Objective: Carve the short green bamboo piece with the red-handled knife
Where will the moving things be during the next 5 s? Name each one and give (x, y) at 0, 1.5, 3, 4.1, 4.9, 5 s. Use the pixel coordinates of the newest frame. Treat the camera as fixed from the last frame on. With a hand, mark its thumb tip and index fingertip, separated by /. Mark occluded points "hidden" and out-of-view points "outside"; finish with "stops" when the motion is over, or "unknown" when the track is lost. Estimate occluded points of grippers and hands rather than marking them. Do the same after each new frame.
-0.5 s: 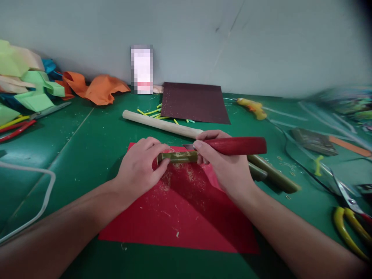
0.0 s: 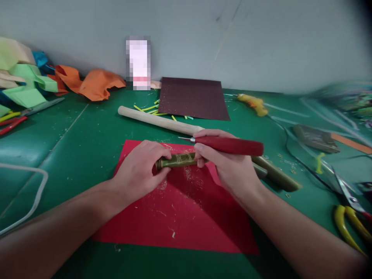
red-handled carving knife: (224, 145) (218, 142) (202, 136) (210, 138) (209, 140) (208, 135)
left hand: (168, 167)/(170, 159) (176, 171)/(173, 164) (186, 169)/(179, 157) (186, 167)/(175, 162) stops
right hand: (194, 144)/(195, 138) (185, 145)/(188, 152) (175, 145)/(182, 150) (181, 147)/(184, 156) (179, 150)/(185, 159) (182, 151)/(188, 159)

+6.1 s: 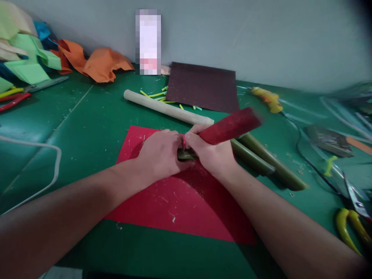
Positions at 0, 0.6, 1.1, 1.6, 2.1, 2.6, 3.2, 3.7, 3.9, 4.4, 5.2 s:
red-handled carving knife: (224, 129) (231, 134) (230, 137) (231, 139) (227, 139) (228, 139) (228, 137) (230, 140) (226, 151) (226, 137) (224, 144)
left hand: (193, 158)/(179, 152) (189, 161)/(178, 154) (188, 162)/(177, 156) (188, 162)/(177, 156) (188, 163)/(178, 156) (187, 163)/(178, 158) (187, 162)/(176, 158) (189, 160)/(177, 156) (190, 158)/(176, 155) stops
right hand: (188, 137)/(191, 147) (190, 136)/(193, 146) (188, 138)/(194, 150) (187, 142)/(194, 155) (186, 143)/(193, 154) (187, 141)/(195, 154) (187, 142)/(196, 154) (187, 138)/(195, 152) (184, 142)/(189, 154) (188, 136)/(190, 145) (185, 137)/(190, 150)

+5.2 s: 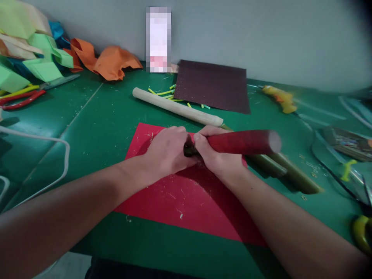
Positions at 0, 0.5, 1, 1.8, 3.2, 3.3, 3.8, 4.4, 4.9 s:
red-handled carving knife: (235, 143) (243, 135) (240, 134) stops

